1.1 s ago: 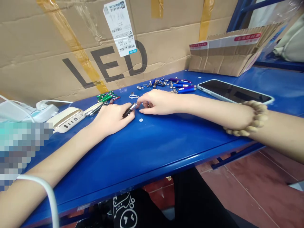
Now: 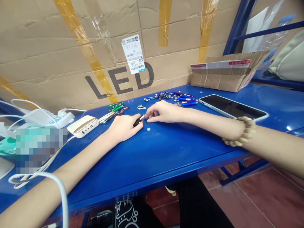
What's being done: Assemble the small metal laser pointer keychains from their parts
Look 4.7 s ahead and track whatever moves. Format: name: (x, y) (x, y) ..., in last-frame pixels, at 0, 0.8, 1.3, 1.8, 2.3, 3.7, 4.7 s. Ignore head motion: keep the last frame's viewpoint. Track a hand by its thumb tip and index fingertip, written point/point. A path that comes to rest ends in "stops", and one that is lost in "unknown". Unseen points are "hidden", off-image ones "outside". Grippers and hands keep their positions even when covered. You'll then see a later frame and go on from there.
right hand: (149, 121)/(146, 119) (148, 121)/(146, 119) (149, 121)/(146, 119) (149, 122)/(146, 119) (149, 122)/(146, 119) (143, 111)/(140, 111) (144, 115)/(140, 114)

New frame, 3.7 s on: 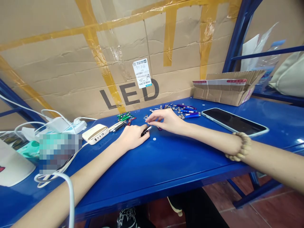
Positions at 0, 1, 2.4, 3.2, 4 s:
right hand: (150, 123)/(147, 122) (151, 126)/(147, 125) (154, 127)/(148, 127) (155, 129)/(148, 129) (156, 132)/(151, 132)

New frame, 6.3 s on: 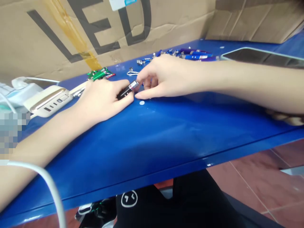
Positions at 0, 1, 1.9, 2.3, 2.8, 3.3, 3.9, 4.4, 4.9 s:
black laser pointer barrel with silver end: (127, 91) (121, 89) (121, 86) (121, 85) (120, 87) (120, 88) (118, 87) (119, 87) (121, 88)
left hand: (131, 90)/(124, 92) (127, 84)/(124, 96) (131, 82)/(130, 91) (128, 80)/(126, 90) (126, 81)/(126, 90) (127, 83)/(126, 91) (123, 80)/(120, 93) (124, 82)/(121, 93) (126, 82)/(122, 93)
right hand: (139, 95)/(141, 90) (133, 90)/(131, 86) (122, 58)/(120, 61) (113, 55)/(111, 55) (113, 64)/(113, 60) (116, 67)/(113, 68) (143, 62)/(143, 48) (150, 72)/(160, 55) (153, 71)/(169, 57)

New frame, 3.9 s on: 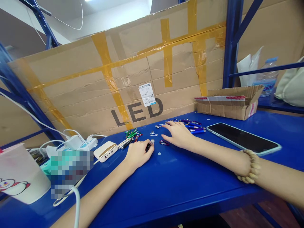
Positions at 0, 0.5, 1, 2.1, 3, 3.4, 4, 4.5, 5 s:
left hand: (152, 143)/(149, 149) (153, 144)/(149, 149) (154, 144)/(150, 150) (156, 147)/(151, 151) stops
right hand: (163, 134)/(162, 126) (166, 138)/(171, 127) (168, 137)/(177, 128) (169, 138)/(173, 134) (168, 139)/(169, 135) stops

